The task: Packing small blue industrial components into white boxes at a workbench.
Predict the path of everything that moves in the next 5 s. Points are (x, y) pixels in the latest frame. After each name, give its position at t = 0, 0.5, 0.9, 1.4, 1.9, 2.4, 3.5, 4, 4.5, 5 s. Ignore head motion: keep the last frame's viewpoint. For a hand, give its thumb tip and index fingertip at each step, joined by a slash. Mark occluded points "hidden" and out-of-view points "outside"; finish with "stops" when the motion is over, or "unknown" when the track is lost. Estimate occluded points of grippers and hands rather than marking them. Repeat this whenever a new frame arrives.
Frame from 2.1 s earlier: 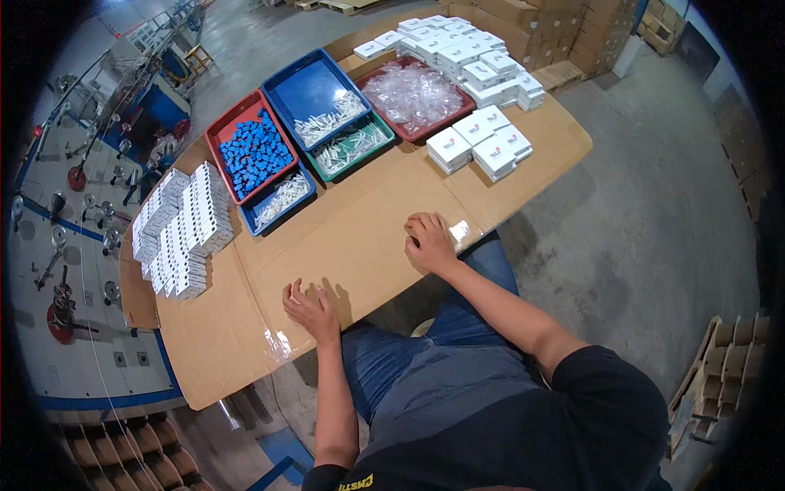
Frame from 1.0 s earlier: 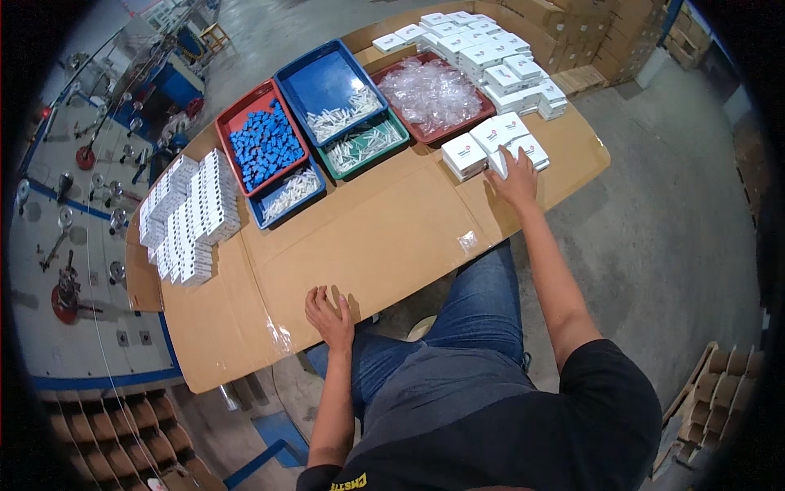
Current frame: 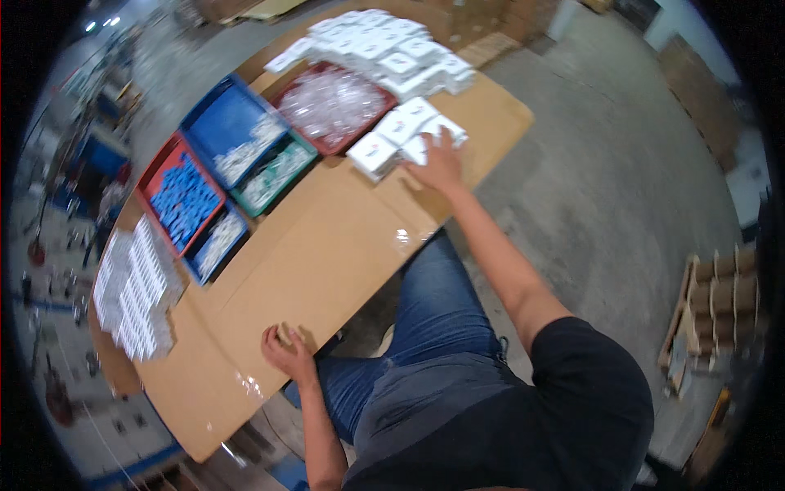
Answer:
white square plastic box: hidden hidden hidden hidden hidden hidden (100, 291) (127, 292) (217, 309) (256, 304)
white square plastic box: hidden hidden hidden hidden hidden hidden (100, 303) (126, 308) (219, 323) (250, 320)
white square plastic box: hidden hidden hidden hidden hidden hidden (108, 298) (137, 306) (227, 329) (252, 328)
white square plastic box: hidden hidden hidden hidden hidden hidden (109, 305) (139, 318) (231, 340) (249, 338)
white square plastic box: hidden hidden hidden hidden hidden hidden (114, 306) (148, 320) (241, 342) (251, 344)
left hand: (292, 331)/(277, 326) (291, 329)/(275, 326) (284, 344)/(270, 345) (286, 415)/(290, 409) (290, 428)/(294, 413) (286, 424)/(288, 410) (282, 416)/(286, 404) (280, 415)/(287, 405) (266, 380)/(277, 363) (252, 322)/(259, 314)
right hand: (401, 164)/(423, 132) (375, 152)/(393, 117) (396, 138)/(407, 109) (182, 286)/(172, 268) (121, 271)/(108, 249) (124, 263)/(111, 243) (126, 287)/(94, 278) (167, 305)/(136, 284) (262, 333)/(217, 293) (274, 323)/(265, 299)

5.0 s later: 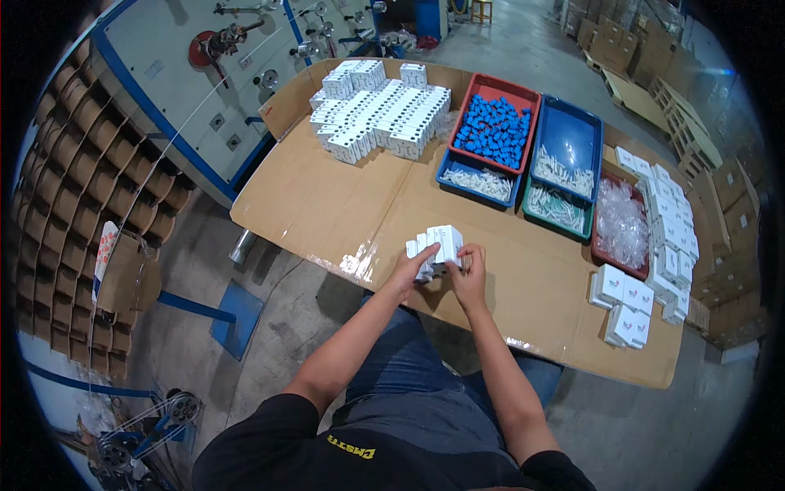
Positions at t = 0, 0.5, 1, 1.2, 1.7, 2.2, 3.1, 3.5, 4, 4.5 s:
white square plastic box: (451, 242) (453, 242) (465, 239) (479, 244) (461, 301) (456, 307) (462, 304) (446, 293) (447, 292) (458, 298)
white square plastic box: (438, 243) (437, 243) (446, 246) (453, 250) stops
white square plastic box: (422, 248) (416, 240) stops
white square plastic box: (412, 250) (407, 234) (390, 237) (393, 244) stops
white square lid with logo: hidden hidden hidden hidden hidden (463, 305) (516, 277) stops
small clear bag of screws: hidden hidden hidden hidden hidden hidden hidden hidden (446, 291) (461, 300)
left hand: (436, 245)/(438, 247) (423, 225)/(405, 221) (422, 237)/(392, 220) (430, 249)/(414, 241) (450, 280)/(475, 288) (450, 292)/(468, 297) (464, 315)/(473, 290) (447, 303)/(448, 275) (427, 278)/(449, 270) (440, 283)/(460, 278)
right hand: (442, 266)/(459, 249) (439, 247)/(457, 227) (455, 246)/(471, 222) (474, 247)/(479, 229) (452, 312)/(464, 278) (453, 316)/(462, 287) (464, 301)/(469, 298) (478, 293)/(481, 289) (461, 273)/(464, 268) (459, 303)/(461, 302)

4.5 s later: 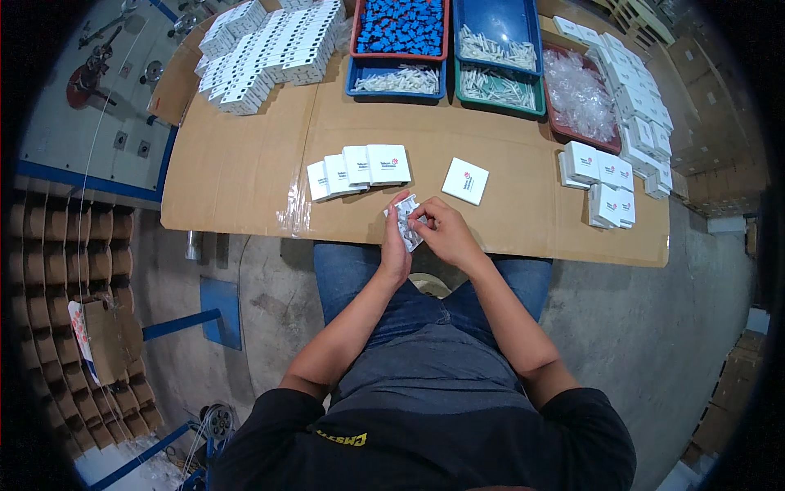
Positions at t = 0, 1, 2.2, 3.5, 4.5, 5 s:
white square plastic box: (407, 221) (402, 218) (435, 198) stops
white square plastic box: (388, 164) (388, 164) (385, 159) (420, 228) (405, 224) (384, 217)
white square lid with logo: hidden hidden hidden (492, 187) (501, 174) (501, 174)
small clear bag of screws: (413, 218) (507, 184) (480, 208) stops
left hand: (386, 206)/(407, 192) (371, 200)/(400, 189) (381, 211)/(384, 204) (418, 226)/(430, 201) (420, 229)/(412, 200) (387, 223)/(376, 190)
right hand: (413, 222)/(416, 220) (502, 182)/(509, 172) (369, 168)/(397, 142) (477, 186)/(497, 164) (415, 214)/(416, 205) (425, 162)/(437, 160)

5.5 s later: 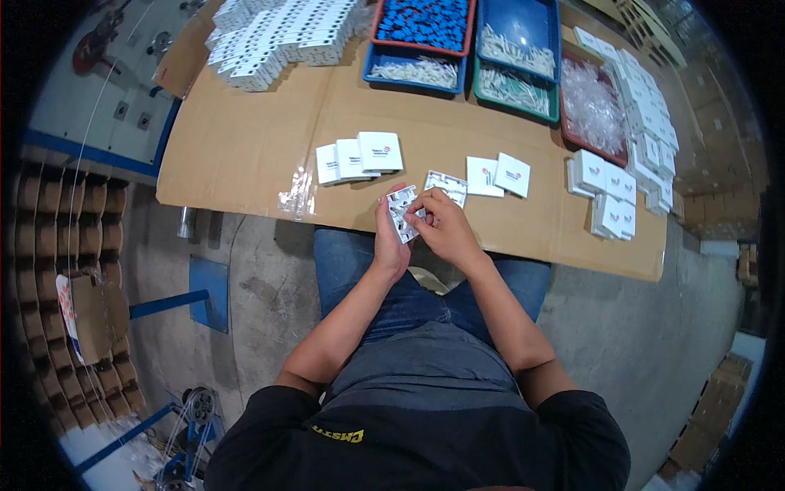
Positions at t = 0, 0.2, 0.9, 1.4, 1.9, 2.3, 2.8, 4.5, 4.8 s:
white square plastic box: (405, 212) (414, 209) (396, 203) (403, 188) stops
white square plastic box: (380, 152) (380, 152) (380, 152) (381, 148) (423, 233) (434, 231) (432, 228) (417, 213) (425, 199)
white square lid with logo: hidden hidden hidden hidden hidden (457, 210) (514, 196) stops
small clear bag of screws: hidden hidden hidden hidden hidden (433, 227) (432, 223) (486, 182) (495, 172)
left hand: (378, 196)/(404, 183) (382, 193)/(409, 183) (388, 201)/(374, 190) (367, 200)/(366, 194) (399, 203)/(435, 207) (409, 206)/(444, 203) (437, 237)/(442, 199) (391, 192)/(417, 185) (387, 185)/(413, 190)
right hand: (410, 219)/(413, 213) (443, 205)/(445, 203) (405, 184)/(405, 152) (379, 171)/(384, 128) (411, 253)/(413, 207) (457, 223)/(452, 190) (454, 213)/(461, 203) (466, 210)/(474, 188) (422, 228)/(419, 177)

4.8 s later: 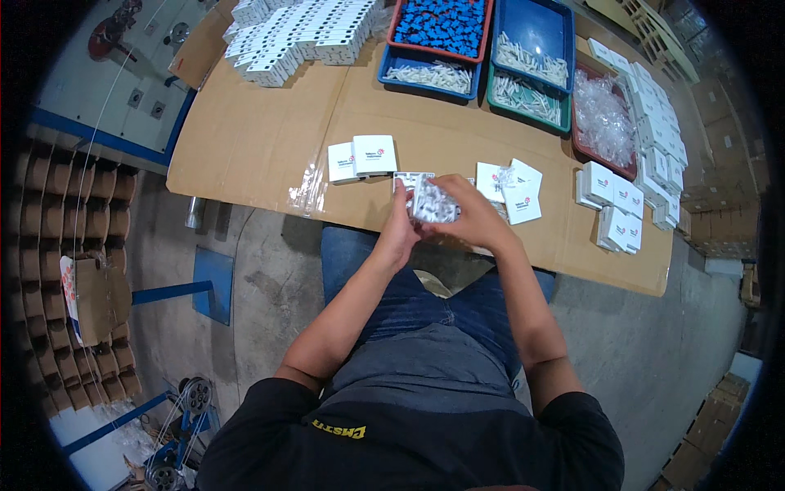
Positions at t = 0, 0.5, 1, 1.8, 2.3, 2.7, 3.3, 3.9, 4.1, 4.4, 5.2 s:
white square plastic box: (434, 201) (474, 147) stops
white square plastic box: (374, 155) (367, 151) (398, 212) (435, 225) (419, 217) (415, 218) (384, 210) (394, 203) (422, 212) (415, 212) (406, 185)
white square lid with logo: hidden hidden hidden (467, 201) (449, 213) (440, 213) (464, 207) (425, 217) (446, 223) (501, 211) (412, 184)
small blue component: hidden hidden hidden (449, 211) (437, 203) (430, 197) (450, 192) hidden hidden hidden hidden
small clear bag of screws: hidden hidden hidden (433, 220) (421, 217) (410, 214) (394, 210) (406, 226) (426, 229) (491, 190) hidden
left hand: (398, 186)/(423, 192) (389, 216)/(403, 215) (373, 182)/(413, 189) (407, 202)/(441, 199) (430, 234)/(433, 196) (428, 221)/(423, 194) (398, 216)/(381, 184) (400, 200)/(400, 181) (418, 205)/(423, 189) (395, 195)/(417, 186) (383, 188)/(400, 188)
right hand: (430, 230)/(430, 179) (358, 155)/(391, 132) (398, 236)/(388, 185) (470, 204)/(459, 177) (427, 211)/(437, 206) (427, 206)/(432, 192) (449, 202)/(451, 192) (412, 219)/(416, 207) (429, 224)/(431, 216) (483, 207)/(491, 198) (399, 212)/(399, 156)

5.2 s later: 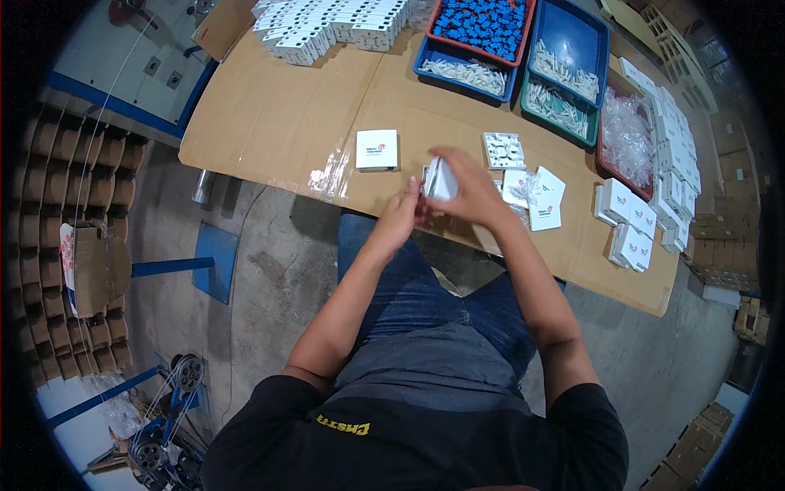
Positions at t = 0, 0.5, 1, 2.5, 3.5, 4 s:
white square plastic box: (438, 180) (457, 144) stops
white square plastic box: (377, 150) (377, 150) (368, 167) (443, 224) (420, 202) (443, 218)
white square lid with logo: (443, 180) (450, 161) (456, 143) stops
white square lid with logo: hidden hidden hidden (490, 207) (482, 114) (467, 228)
left hand: (411, 181)/(426, 183) (367, 189)/(356, 168) (337, 177)/(364, 182) (447, 225)/(453, 195) (399, 184)/(424, 174) (421, 191)/(448, 188)
right hand: (426, 207)/(432, 150) (404, 156)/(427, 119) (373, 185)/(383, 139) (479, 196)/(476, 199) (454, 130)/(465, 92) (454, 230)/(459, 221)

